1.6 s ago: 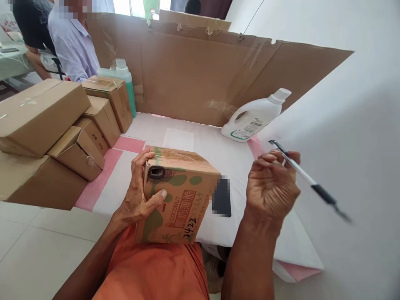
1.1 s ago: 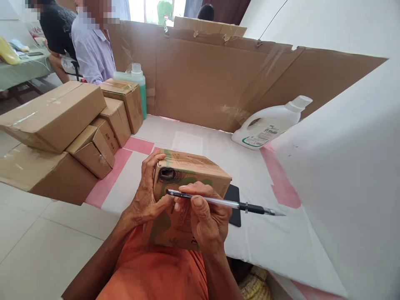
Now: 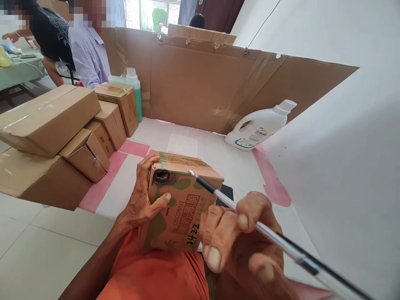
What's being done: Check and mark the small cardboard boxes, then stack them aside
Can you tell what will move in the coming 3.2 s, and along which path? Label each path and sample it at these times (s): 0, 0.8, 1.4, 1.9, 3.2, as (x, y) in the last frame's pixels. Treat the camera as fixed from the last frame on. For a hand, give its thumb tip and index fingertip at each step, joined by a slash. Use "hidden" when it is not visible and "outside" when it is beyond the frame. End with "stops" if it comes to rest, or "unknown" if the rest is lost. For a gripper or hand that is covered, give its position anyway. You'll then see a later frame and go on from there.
black and clear pen: (262, 229) (199, 197) (205, 200) (226, 201) (205, 182)
left hand: (171, 194)/(160, 159) (172, 190)/(159, 156) (177, 192)/(162, 155) (172, 190)/(161, 156) (167, 185)/(154, 153)
right hand: (252, 244)/(242, 228) (184, 191)/(180, 182) (178, 190)/(173, 186) (192, 186)/(189, 187) (214, 187)/(221, 182)

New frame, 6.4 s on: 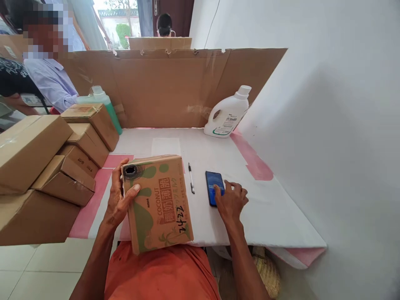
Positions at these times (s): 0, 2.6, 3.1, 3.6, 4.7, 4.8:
green-printed coconut cardboard box: (159, 203) (261, 131) (258, 120) (257, 120) (248, 126) (248, 126)
narrow cardboard box with white label: (30, 150) hidden hidden hidden outside outside
left hand: (137, 183)/(127, 161) (245, 134)/(236, 126) (253, 136)/(236, 127) (246, 134)/(233, 131) unknown
right hand: (214, 182)/(213, 183) (257, 147)/(264, 140) (259, 136)/(260, 133) (236, 139)/(243, 137) (13, 157)/(47, 147) (35, 153)/(56, 138)

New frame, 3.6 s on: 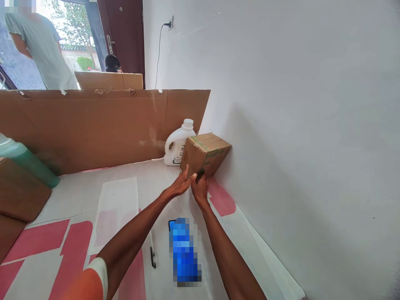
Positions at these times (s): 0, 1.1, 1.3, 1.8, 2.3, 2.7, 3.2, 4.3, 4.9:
green-printed coconut cardboard box: (204, 155) (198, 166) stops
narrow cardboard box with white label: hidden hidden hidden (47, 290) (59, 284) outside outside outside outside

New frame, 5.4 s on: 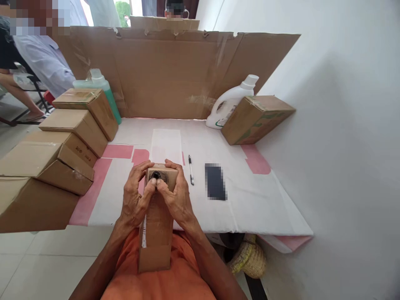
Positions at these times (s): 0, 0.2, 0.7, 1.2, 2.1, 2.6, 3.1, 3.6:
black and clear pen: (191, 170) (191, 170) (191, 170) (190, 167) (189, 187) (191, 184) (197, 175) (187, 175)
left hand: (152, 178)/(152, 164) (148, 176)/(148, 165) (153, 173)/(152, 165) (161, 179)/(157, 162) (159, 187)/(153, 163) (158, 187)/(151, 163) (158, 186)/(151, 163) (156, 181)/(150, 160)
right hand: (156, 180)/(164, 164) (151, 180)/(160, 163) (174, 173)/(169, 166) (192, 168)/(187, 168) (166, 179)/(163, 177) (168, 180)/(165, 182) (177, 166)/(176, 165) (184, 178)/(186, 187)

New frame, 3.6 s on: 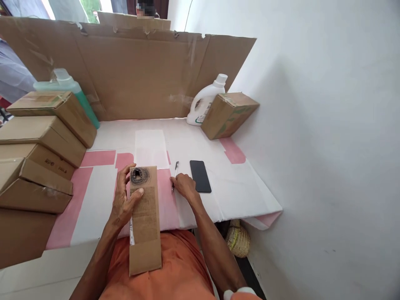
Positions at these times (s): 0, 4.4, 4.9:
black smartphone: (200, 176) (146, 202) (188, 176)
right hand: (172, 178)/(175, 186) (161, 182)/(130, 200) (192, 169)/(186, 178)

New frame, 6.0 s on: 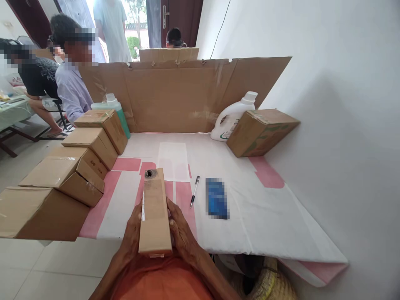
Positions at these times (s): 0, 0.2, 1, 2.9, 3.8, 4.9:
narrow cardboard box with white label: (154, 212) (153, 210) (178, 162) hidden hidden (281, 148)
plain taped cardboard box: (39, 214) (39, 214) (39, 214) (39, 214) (92, 227) (165, 171)
left hand: (145, 216)/(151, 205) (142, 203)/(145, 204) (163, 176)/(157, 162) (89, 190)/(91, 177) (68, 284)/(76, 255) (153, 182)/(146, 168)
right hand: (171, 218)/(166, 197) (173, 188)/(164, 192) (157, 194)/(184, 168) (222, 156)/(232, 152) (119, 242)/(118, 210) (175, 189)/(173, 179)

